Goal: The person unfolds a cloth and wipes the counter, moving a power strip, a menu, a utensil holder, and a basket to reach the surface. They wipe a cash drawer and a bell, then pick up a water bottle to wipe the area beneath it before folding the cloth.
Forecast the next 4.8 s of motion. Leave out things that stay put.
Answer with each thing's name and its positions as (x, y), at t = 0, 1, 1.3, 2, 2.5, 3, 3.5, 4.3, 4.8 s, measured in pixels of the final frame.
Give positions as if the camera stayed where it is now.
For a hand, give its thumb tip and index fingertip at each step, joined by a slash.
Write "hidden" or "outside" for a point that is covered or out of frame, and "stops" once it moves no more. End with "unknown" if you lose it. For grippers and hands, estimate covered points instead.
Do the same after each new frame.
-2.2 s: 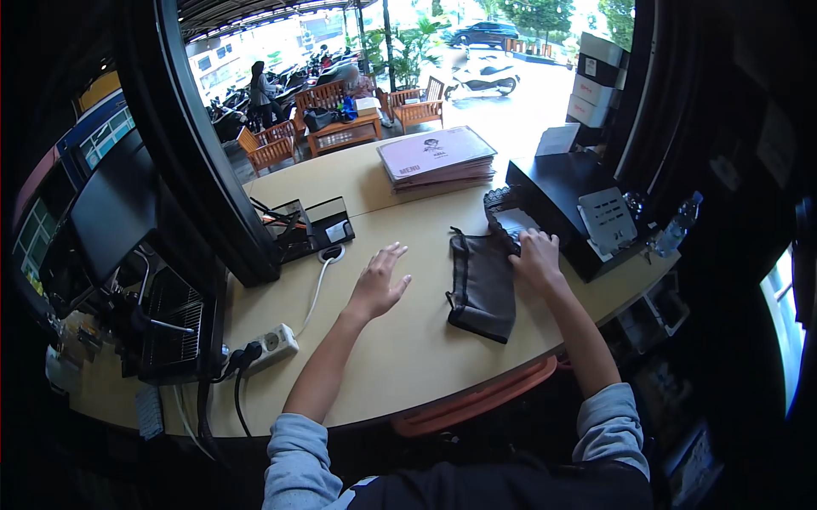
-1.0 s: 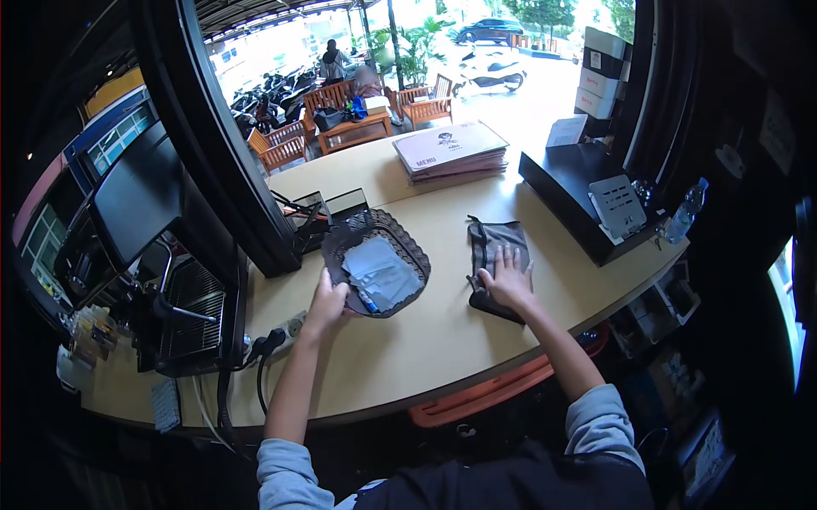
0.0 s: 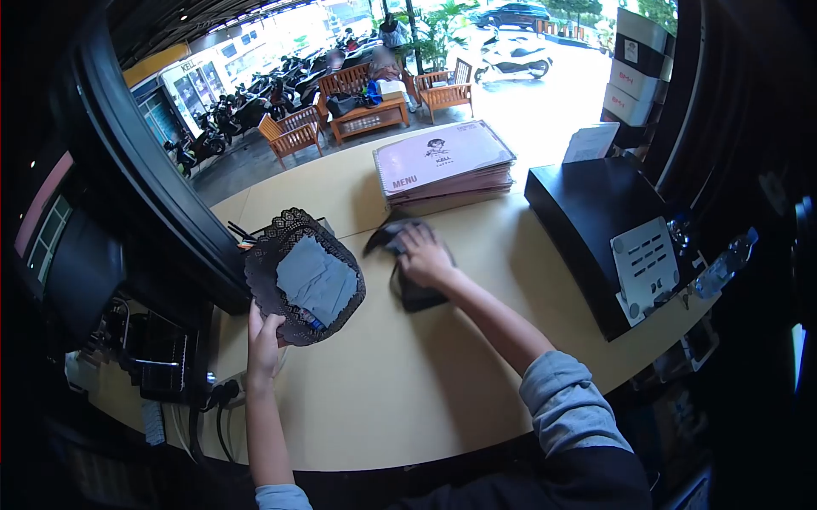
dark grey cloth pouch: (411, 265) (506, 256) (542, 355) (541, 290) (550, 310) (550, 312) (474, 362) (649, 416) (455, 310)
dark lattice basket with papers: (305, 278) (360, 283) (373, 269) (429, 244) (445, 228) (491, 210) stops
left hand: (278, 315)/(268, 284) (324, 316)/(323, 289) (336, 303)/(336, 272) (428, 272)/(373, 263) (429, 260)/(423, 251) (495, 240)/(489, 234) (461, 299)/(453, 265) (402, 422)/(393, 390) (278, 478)/(260, 455)
right hand: (399, 256)/(403, 230) (484, 248)/(510, 227) (509, 358)/(536, 325) (515, 286)/(538, 257) (524, 311)/(546, 280) (524, 310)/(546, 279) (436, 378)/(439, 334) (656, 412)/(658, 397) (427, 325)/(429, 296)

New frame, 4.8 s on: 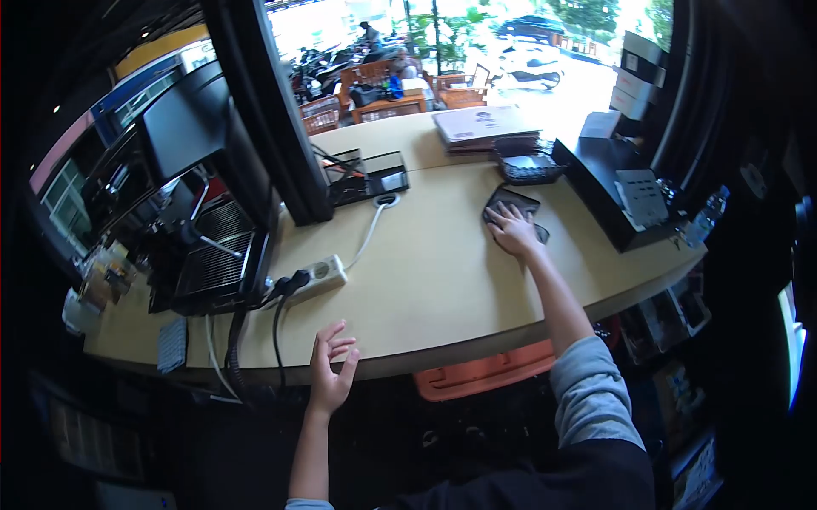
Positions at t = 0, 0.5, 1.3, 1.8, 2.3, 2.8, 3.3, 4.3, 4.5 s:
dark grey cloth pouch: (513, 213) (401, 270) (373, 289) (406, 287) (607, 270) (316, 324) (516, 288) (614, 351) (605, 347)
left hand: (356, 352)/(342, 325) (348, 360)/(333, 336) (290, 406)/(274, 391) (331, 356)/(315, 337) (376, 341)/(363, 319) (295, 410)/(278, 397) (392, 343)/(381, 323) (623, 341)/(623, 330) (631, 347)/(635, 332)
right hand: (490, 226)/(489, 209) (402, 300)/(383, 285) (364, 324)/(349, 308) (397, 314)/(389, 288) (586, 285)/(594, 267) (305, 361)/(291, 339) (503, 322)/(503, 294) (625, 354)/(636, 317) (600, 364)/(607, 341)

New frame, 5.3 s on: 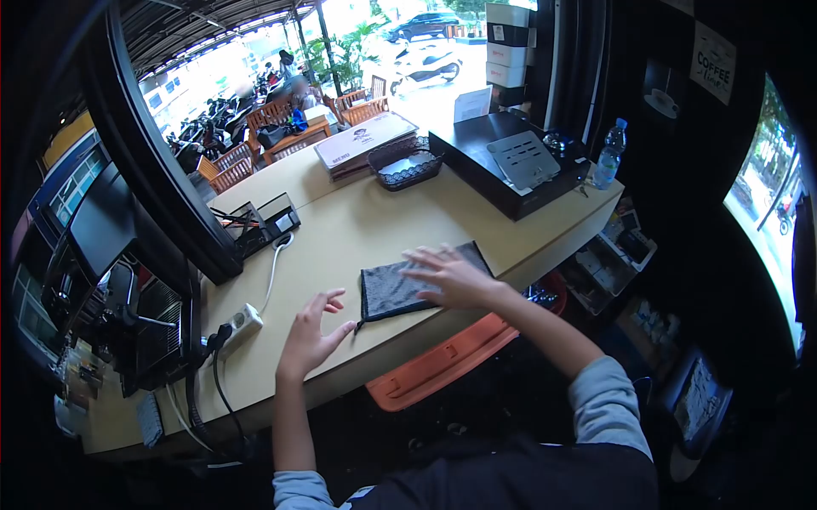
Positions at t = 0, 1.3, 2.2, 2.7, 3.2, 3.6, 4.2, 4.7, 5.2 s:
dark grey cloth pouch: (421, 282) (558, 216) (573, 229) (477, 166) (462, 246) stops
chrome service bell: (559, 144) (559, 144) (559, 144) (559, 144) (559, 144) (559, 144) (553, 142) (514, 112) (362, 196)
left hand: (354, 326)/(342, 292) (523, 251)/(521, 236) (581, 215)/(579, 206) (464, 132)/(463, 118) (443, 236)/(432, 209) (482, 245)/(471, 216) (533, 204)/(532, 179) (480, 210)/(465, 183) (377, 246)/(355, 234)
right hand: (420, 298)/(403, 272) (569, 223)/(565, 210) (590, 216)/(588, 198) (510, 125)/(507, 115) (490, 221)/(481, 207) (504, 222)/(505, 221) (545, 147)/(560, 134) (514, 120)/(519, 98) (364, 208)/(362, 185)

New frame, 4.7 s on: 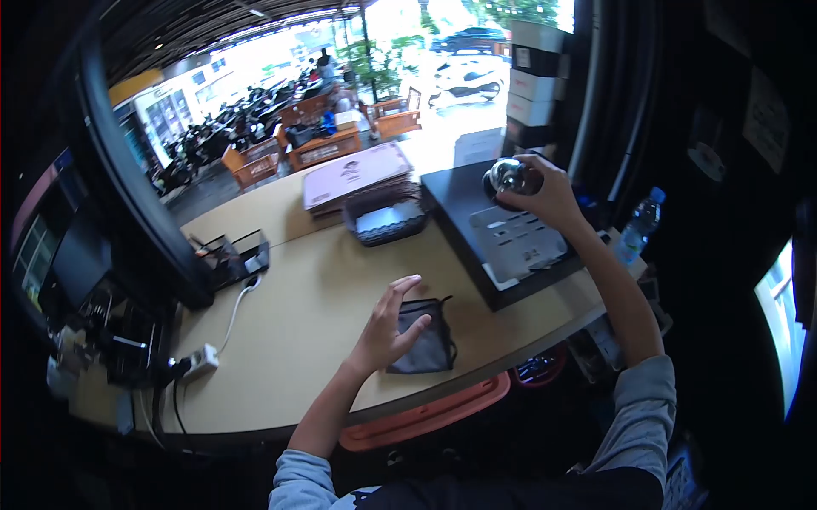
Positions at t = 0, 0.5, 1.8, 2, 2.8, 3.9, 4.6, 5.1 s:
dark grey cloth pouch: (421, 338) (421, 338) (414, 335) (365, 308) (405, 314) (530, 317) (590, 289) (622, 259)
chrome service bell: (508, 180) (326, 254) (342, 238) stops
clear water bottle with blue cap: (640, 227) (640, 227) (640, 227) (640, 227) (640, 227) (640, 227) (636, 225) (610, 217)
left hand: (427, 318)/(417, 279) (329, 316)/(314, 295) (311, 327)/(302, 306) (281, 363)/(271, 336) (305, 362)/(301, 338) (555, 336)/(556, 315) (662, 245)/(637, 205) (645, 224)/(628, 200)
right hand: (502, 193)/(520, 159) (324, 269)/(328, 241) (400, 356)/(385, 328) (344, 319)/(340, 294) (375, 331)/(380, 302) (524, 351)/(524, 332) (591, 315)/(591, 300) (624, 265)/(622, 254)

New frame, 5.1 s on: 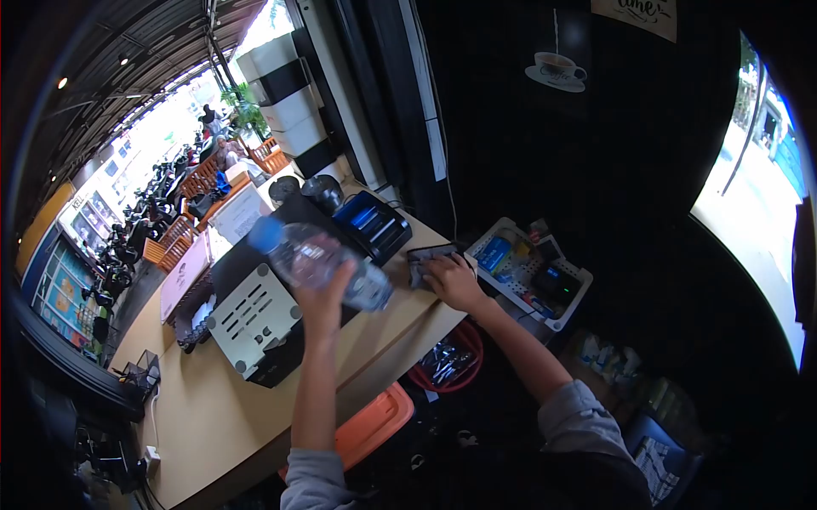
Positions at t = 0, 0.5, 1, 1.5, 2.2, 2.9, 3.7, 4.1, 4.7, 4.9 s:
dark grey cloth pouch: (435, 265) (414, 251) (481, 225) (420, 252) (272, 417) (230, 378) (212, 381) (179, 458) (201, 470) (275, 412)
clear water bottle with blue cap: (322, 264) (271, 310) (250, 343) (238, 382) (181, 477) outside outside outside outside (186, 498)
left hand: (349, 263)/(321, 238) (295, 305)/(262, 279) (274, 341)/(236, 312) (258, 380)/(221, 353) (183, 479)/(161, 461) outside outside outside outside (186, 502)/(165, 486)
right hand: (426, 279)/(425, 264) (407, 272)/(399, 259) (484, 231)/(486, 229) (413, 268)/(410, 250) (269, 436)/(263, 426) (222, 388)/(222, 364) (209, 390)/(207, 372) (181, 472)/(173, 451) (210, 484)/(196, 466) (279, 424)/(273, 407)

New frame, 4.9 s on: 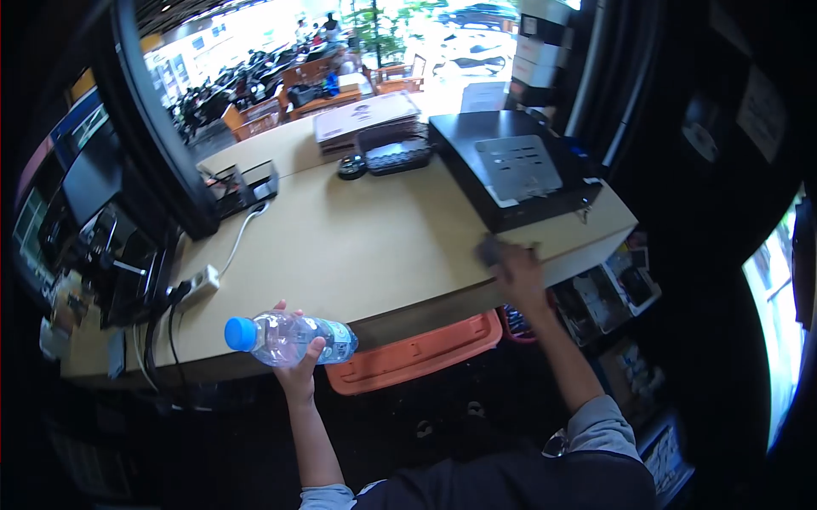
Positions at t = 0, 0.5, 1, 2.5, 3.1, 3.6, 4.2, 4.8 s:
dark grey cloth pouch: (500, 254) (492, 262) (638, 207) (615, 230) (625, 242) (424, 270) (284, 326) (533, 278)
clear water bottle with blue cap: (292, 339) (453, 274) (599, 215) (611, 166) stops
left hand: (318, 338)/(273, 308) (503, 278)/(456, 233) (634, 228)/(606, 190) (616, 225)/(616, 189) (496, 301)/(488, 268) (329, 373)/(303, 355) (272, 397)/(252, 388) (418, 356)/(410, 338)
right hand: (495, 269)/(501, 249) (491, 278)/(491, 253) (636, 221)/(636, 217) (616, 239)/(616, 230) (634, 240)/(631, 239) (437, 275)/(428, 261) (268, 348)/(254, 339) (540, 291)/(539, 282)

